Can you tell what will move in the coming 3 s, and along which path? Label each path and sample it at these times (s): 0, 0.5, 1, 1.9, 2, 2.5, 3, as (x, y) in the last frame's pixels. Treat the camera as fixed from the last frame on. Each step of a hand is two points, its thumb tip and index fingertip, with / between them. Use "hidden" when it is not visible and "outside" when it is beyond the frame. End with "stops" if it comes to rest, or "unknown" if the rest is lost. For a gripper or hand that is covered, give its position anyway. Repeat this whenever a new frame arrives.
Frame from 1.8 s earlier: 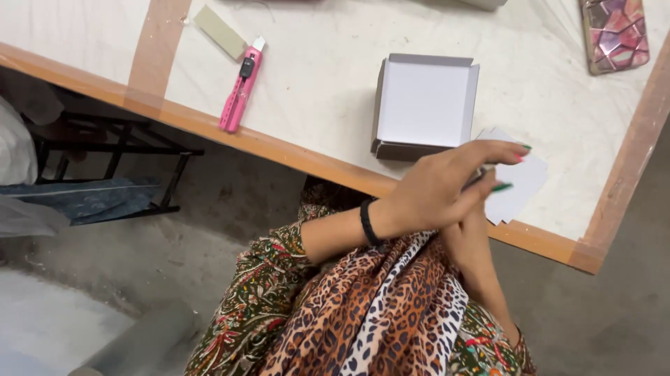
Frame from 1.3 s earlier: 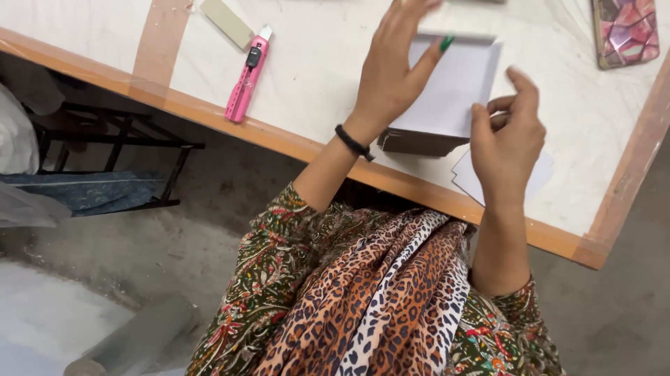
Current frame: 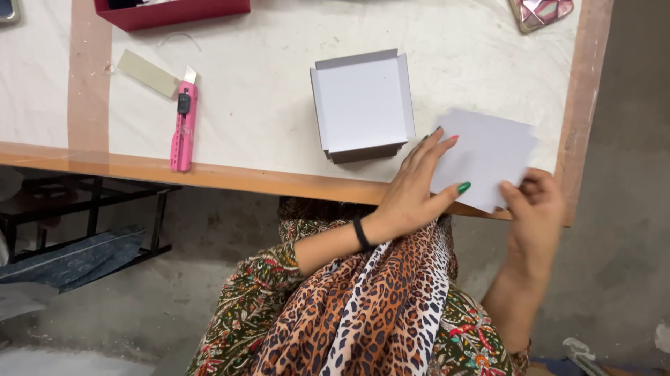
white card box blank: (484, 159) (477, 204) (426, 201) (338, 98) (343, 109) (355, 105) (367, 99)
left hand: (460, 188)/(451, 135) (476, 190)/(456, 162) (402, 221)/(426, 165) (340, 71)/(314, 25) (349, 88)/(321, 39) (355, 98)/(309, 54) (355, 62)/(319, 13)
right hand: (508, 184)/(522, 170) (474, 210)/(478, 172) (479, 176)/(482, 171) (392, 95)/(396, 65) (386, 98)/(391, 73) (395, 93)/(400, 84) (362, 53)/(372, 0)

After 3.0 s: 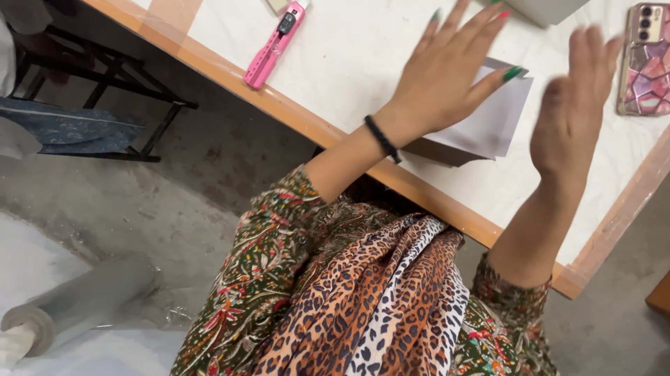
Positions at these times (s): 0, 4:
left hand: (501, 79)/(497, 18) outside

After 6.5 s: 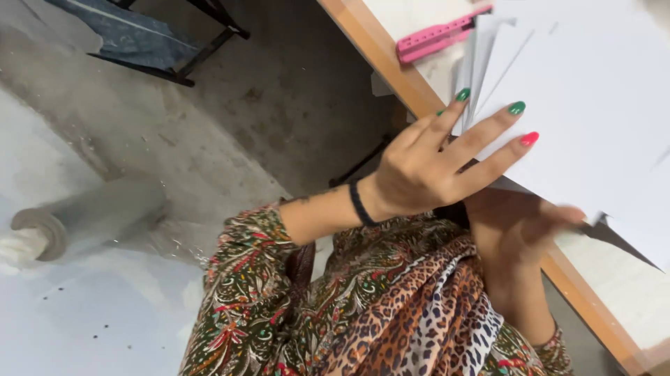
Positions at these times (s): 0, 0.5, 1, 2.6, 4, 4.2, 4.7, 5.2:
thick stack of flat white card blanks: (576, 110) (558, 174) (554, 183) (554, 170) (459, 184) (448, 178) outside outside
left hand: (489, 147)/(524, 129) (490, 194)/(521, 192) (488, 249)/(529, 229) (496, 195)/(535, 106) (425, 218)/(431, 113) (418, 183)/(422, 127) outside/(603, 300) (652, 341)/outside
right hand: (573, 220)/(534, 124) (519, 226)/(526, 170) (566, 237)/(549, 199) unknown

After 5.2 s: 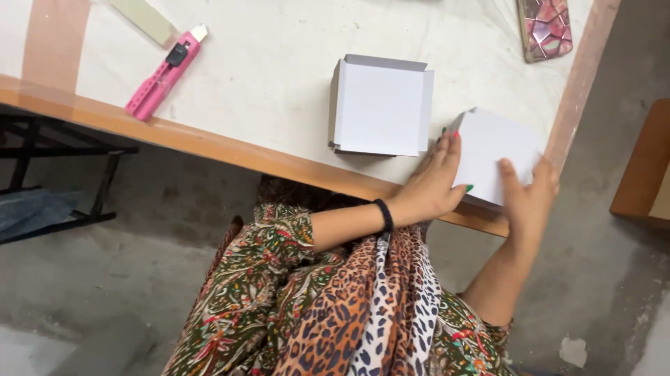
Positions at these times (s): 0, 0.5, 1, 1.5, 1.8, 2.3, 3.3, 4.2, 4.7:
white card box blank: hidden hidden (489, 185) (394, 211) (378, 230) (416, 93) (392, 94) stops
white card box blank: hidden hidden hidden hidden hidden hidden hidden (479, 178) (437, 121)
left hand: (470, 185)/(454, 132) (477, 191)/(459, 135) (476, 199)/(462, 126) (414, 183)/(412, 146) (366, 234)/(393, 178) (402, 81)/(367, 10) (491, 178)/(474, 127) (469, 174)/(466, 142) (418, 108)/(409, 67)
right hand: (509, 161)/(539, 144) (502, 153)/(539, 140) (511, 178)/(531, 151) (454, 186)/(492, 152) (424, 197)/(433, 175) (447, 98)/(455, 84) (498, 165)/(529, 159) (514, 190)/(531, 159) (432, 140)/(484, 113)

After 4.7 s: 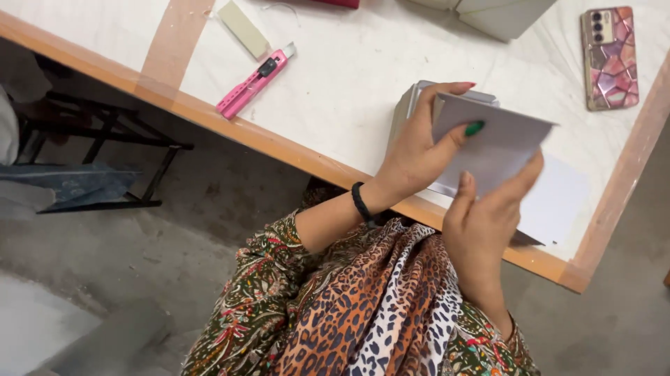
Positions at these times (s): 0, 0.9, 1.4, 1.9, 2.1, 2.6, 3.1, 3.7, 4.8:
white card box blank: (490, 151) (447, 136) (447, 136) (447, 136) (447, 136) hidden hidden hidden hidden
white card box blank: hidden hidden (624, 218) (595, 279) (508, 258) (509, 146) (482, 138) (372, 149) (372, 149)
left hand: (474, 137)/(469, 100) (497, 190)/(510, 139) (545, 234)/(539, 172) (516, 221)/(511, 209) (489, 218)/(504, 192) (464, 135)/(443, 78) (460, 100)/(441, 49) (532, 245)/(561, 208) (442, 169)/(437, 133)
right hand: (483, 169)/(538, 150) (556, 210)/(584, 200) (568, 243)/(598, 238) (559, 217)/(609, 203) (544, 221)/(564, 211) (509, 159)/(533, 140) (479, 145)/(502, 121) (528, 194)/(557, 172) (457, 178)/(509, 133)

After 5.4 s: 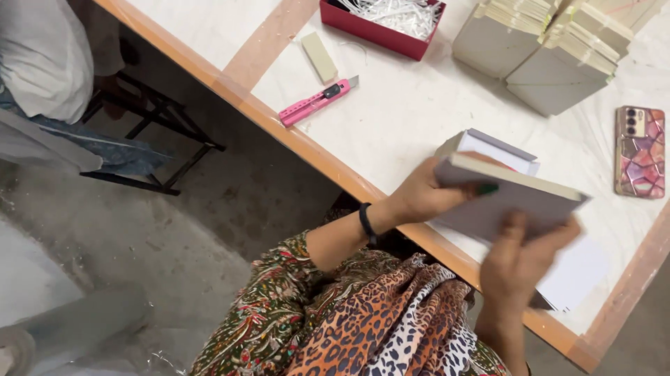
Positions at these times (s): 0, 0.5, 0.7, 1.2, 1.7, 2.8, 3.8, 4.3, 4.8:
white card box blank: (505, 204) (518, 174) (512, 174) (507, 169) (507, 169) (507, 169) hidden hidden hidden
white card box blank: hidden hidden hidden hidden (581, 269) (545, 217) (547, 181) (518, 174) (517, 173)
left hand: (482, 197)/(494, 158) (518, 157)/(510, 92) (508, 173)/(500, 117) (540, 226)/(563, 187) (576, 291)/(574, 232) (543, 207)/(538, 180) (526, 154)/(543, 98) (515, 146)/(517, 104) (551, 275)/(579, 245)
right hand: (522, 219)/(548, 210) (547, 191)/(560, 178) (541, 193)/(556, 179) (578, 228)/(598, 218) (583, 280)/(595, 279) (563, 229)/(590, 214) (575, 193)/(574, 189) (548, 195)/(561, 181) (591, 264)/(614, 265)

